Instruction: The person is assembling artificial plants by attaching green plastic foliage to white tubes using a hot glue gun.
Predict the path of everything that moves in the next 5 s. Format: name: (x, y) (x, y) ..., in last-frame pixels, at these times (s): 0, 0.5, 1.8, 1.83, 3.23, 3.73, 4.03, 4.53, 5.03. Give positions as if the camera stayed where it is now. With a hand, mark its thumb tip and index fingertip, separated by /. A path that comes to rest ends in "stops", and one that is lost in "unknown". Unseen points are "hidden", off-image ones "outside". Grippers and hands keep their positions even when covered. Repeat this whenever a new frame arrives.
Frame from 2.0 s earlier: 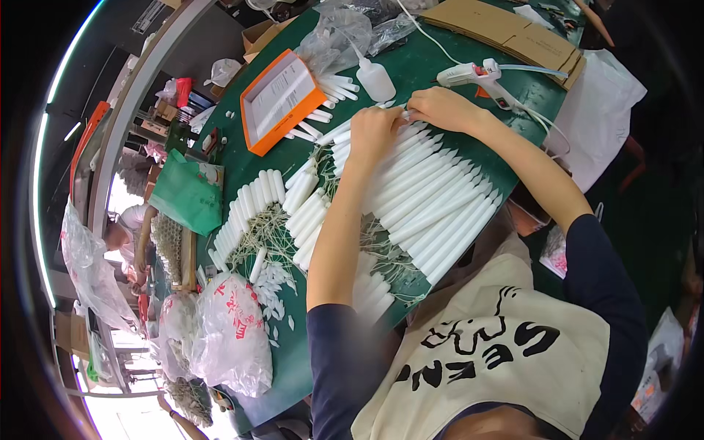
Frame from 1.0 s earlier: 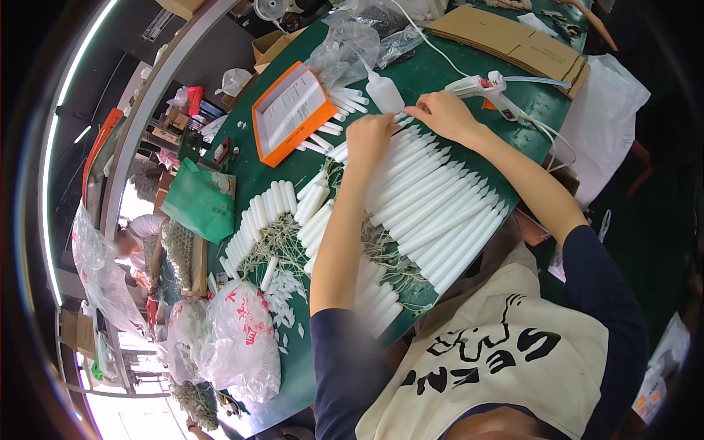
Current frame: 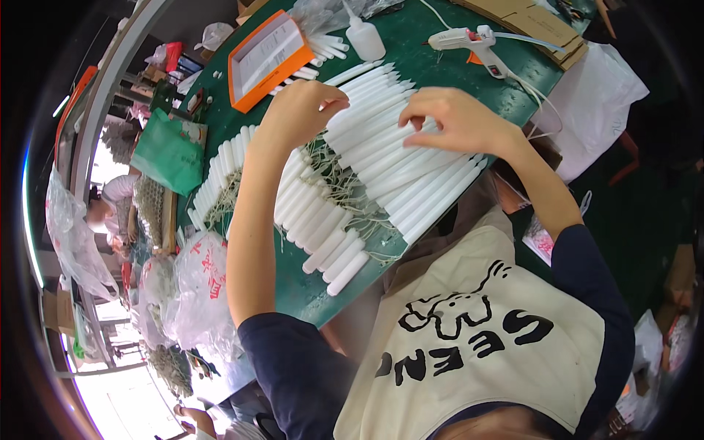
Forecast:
long white candle with flame tip: hidden hidden hidden hidden (418, 176) (410, 186) (410, 166) (413, 185) (436, 199)
short white tube with wire: hidden hidden hidden hidden (322, 233) (316, 229) (315, 243) (321, 247) (333, 256)
left hand: (341, 105)/(342, 103) (306, 232)/(302, 220) (333, 249)/(325, 236) (333, 246)/(324, 234) (340, 222)/(327, 208) (329, 214)/(315, 200) (345, 225)/(325, 213) (374, 225)/(350, 209) (380, 247)/(357, 224)
right hand: (409, 140)/(409, 123) (424, 177)/(404, 158) (424, 237)/(393, 197) (421, 230)/(391, 191) (388, 192)/(372, 184) (390, 215)/(379, 196) (389, 190)/(365, 172) (392, 204)/(360, 188) (416, 223)/(385, 205)

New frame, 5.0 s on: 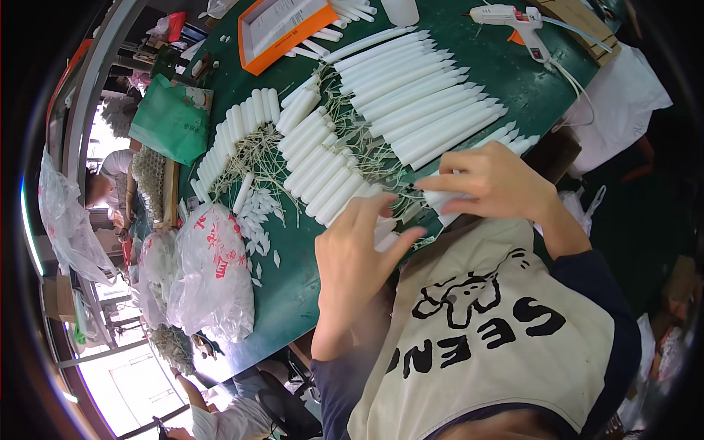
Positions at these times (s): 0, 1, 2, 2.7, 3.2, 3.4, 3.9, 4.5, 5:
long white candle with flame tip: (475, 179) (486, 180) (463, 201) (463, 202) (451, 217) (445, 225) (455, 216) (465, 208) (463, 205)
short white tube with wire: (360, 234) (355, 248) (332, 258) (330, 253) (329, 252) (329, 251) (338, 246) (344, 255) (340, 241)
left hand: (412, 227)/(389, 200) (391, 240)/(390, 212) (351, 237)/(346, 216) (352, 231)/(353, 213) (351, 231)/(354, 211) (353, 230)/(356, 211) (364, 223)/(362, 212) (393, 259)/(385, 221) (386, 249)/(384, 205)
right hand: (450, 202)/(421, 181) (470, 189)/(465, 188) (437, 229)/(429, 211) (437, 229)/(432, 211) (422, 246)/(416, 228) (417, 258)/(414, 241) (428, 247)/(422, 230) (439, 234)/(437, 216) (436, 227)/(431, 211)

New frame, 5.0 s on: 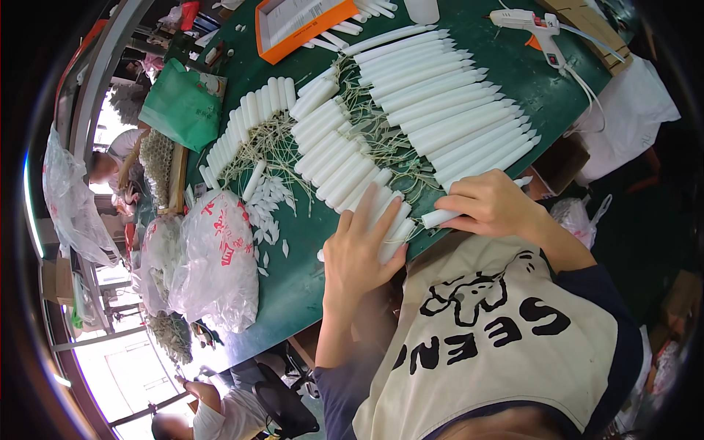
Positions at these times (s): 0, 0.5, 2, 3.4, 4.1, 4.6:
long white candle with flame tip: (476, 202) (479, 198) (481, 189) (480, 199) (471, 209) (472, 200)
short white tube with wire: (352, 233) (366, 239) (379, 225) (380, 230) (372, 236) (379, 230)
left hand: (398, 244)/(399, 199) (403, 244)/(391, 210) (423, 212)/(430, 196) (429, 222)/(431, 207) (411, 234)/(424, 210) (418, 225)/(419, 206)
right hand: (449, 224)/(445, 207) (449, 220)/(439, 199) (454, 202)/(439, 177) (457, 219)/(444, 196) (448, 229)/(429, 207) (449, 220)/(434, 194)

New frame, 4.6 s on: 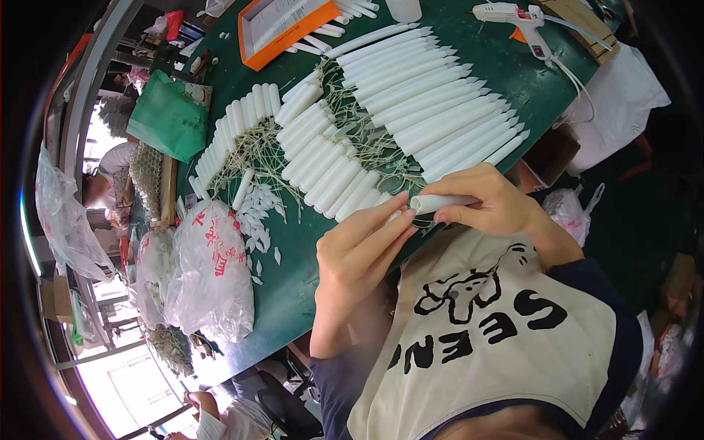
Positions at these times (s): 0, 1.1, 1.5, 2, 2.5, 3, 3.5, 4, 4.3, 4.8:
long white candle with flame tip: (462, 198) (460, 191) (459, 184) (452, 164) (451, 157) (449, 152) stops
short white tube with wire: (368, 233) (376, 237) (379, 234) (376, 216) (370, 211) (366, 205) (366, 205) (366, 205) (366, 205) hidden
short white tube with wire: hidden hidden hidden hidden hidden hidden (339, 191) (343, 182) (342, 179) (356, 172)
left hand: (407, 226)/(408, 207) (396, 226)/(396, 201) (399, 225)/(396, 201) (394, 209)/(391, 184) (386, 202)/(385, 181) (372, 196)/(365, 177) (352, 185)/(344, 171) (353, 171)/(343, 156) (360, 164)/(349, 148) (383, 153)/(373, 156)
right hand: (439, 219)/(422, 194) (436, 213)/(418, 192) (435, 205)/(415, 188) (436, 184)/(407, 171) (444, 176)/(411, 165) (437, 169)/(415, 158) (438, 148)/(428, 139) (424, 155)/(409, 138) (424, 152)/(410, 137) (429, 146)/(419, 134)

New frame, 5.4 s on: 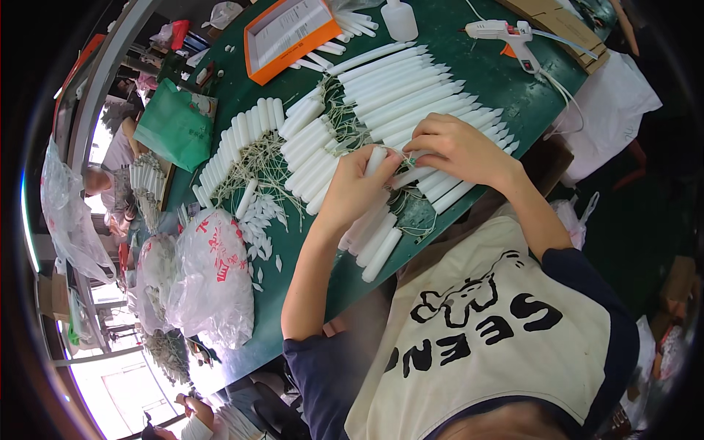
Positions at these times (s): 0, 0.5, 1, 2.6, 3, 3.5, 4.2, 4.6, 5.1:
long white candle with flame tip: (454, 146) (458, 137) (461, 126) (462, 146) (461, 158) (456, 165) (461, 166) (464, 162) (470, 155)
short white tube with wire: (366, 175) (374, 171) (371, 161) (369, 175) (362, 191) (357, 200) (358, 185) (361, 186) (381, 198)
left hand: (397, 156)/(396, 165) (403, 152)/(403, 162) (404, 142)/(403, 147) (402, 156)/(394, 149) (397, 188)/(400, 166) (387, 199)/(399, 180) (393, 163)/(373, 154) (389, 164)/(378, 151) (407, 188)/(404, 156)
right hand: (423, 161)/(412, 148) (440, 154)/(435, 141) (442, 140)/(438, 123) (435, 163)/(431, 140) (440, 176)/(428, 156) (437, 181)/(422, 162) (426, 180)/(421, 155) (429, 175)/(421, 148) (438, 165)/(432, 140)

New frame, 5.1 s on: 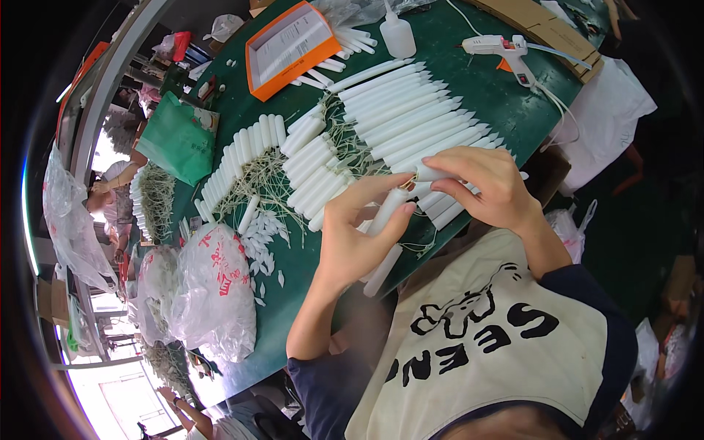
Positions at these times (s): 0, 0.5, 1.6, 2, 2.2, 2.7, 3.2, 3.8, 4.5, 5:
long white candle with flame tip: (469, 172) (462, 182) (438, 179) (439, 176) (432, 167) stops
short white tube with wire: (383, 216) (379, 226) (359, 219) (359, 222) (359, 216) stops
short white tube with wire: hidden hidden hidden hidden (335, 206) (332, 206) (343, 213) (344, 199) (338, 193) (345, 193)
left hand: (407, 205)/(405, 174) (403, 218)/(407, 186) (379, 223)/(378, 195) (378, 226)/(373, 199) (356, 203)/(347, 188) (346, 196)/(336, 186) (358, 200)/(349, 190) (376, 185)/(362, 172) (368, 169)/(364, 165) (377, 171)/(369, 169)
right hand: (437, 182)/(431, 158) (433, 199)/(423, 177) (417, 196)/(400, 182) (422, 202)/(405, 189) (419, 191)/(407, 176) (416, 163)/(408, 153) (414, 163)/(400, 151) (409, 158)/(393, 144) (417, 165)/(396, 150) (418, 169)/(397, 153)

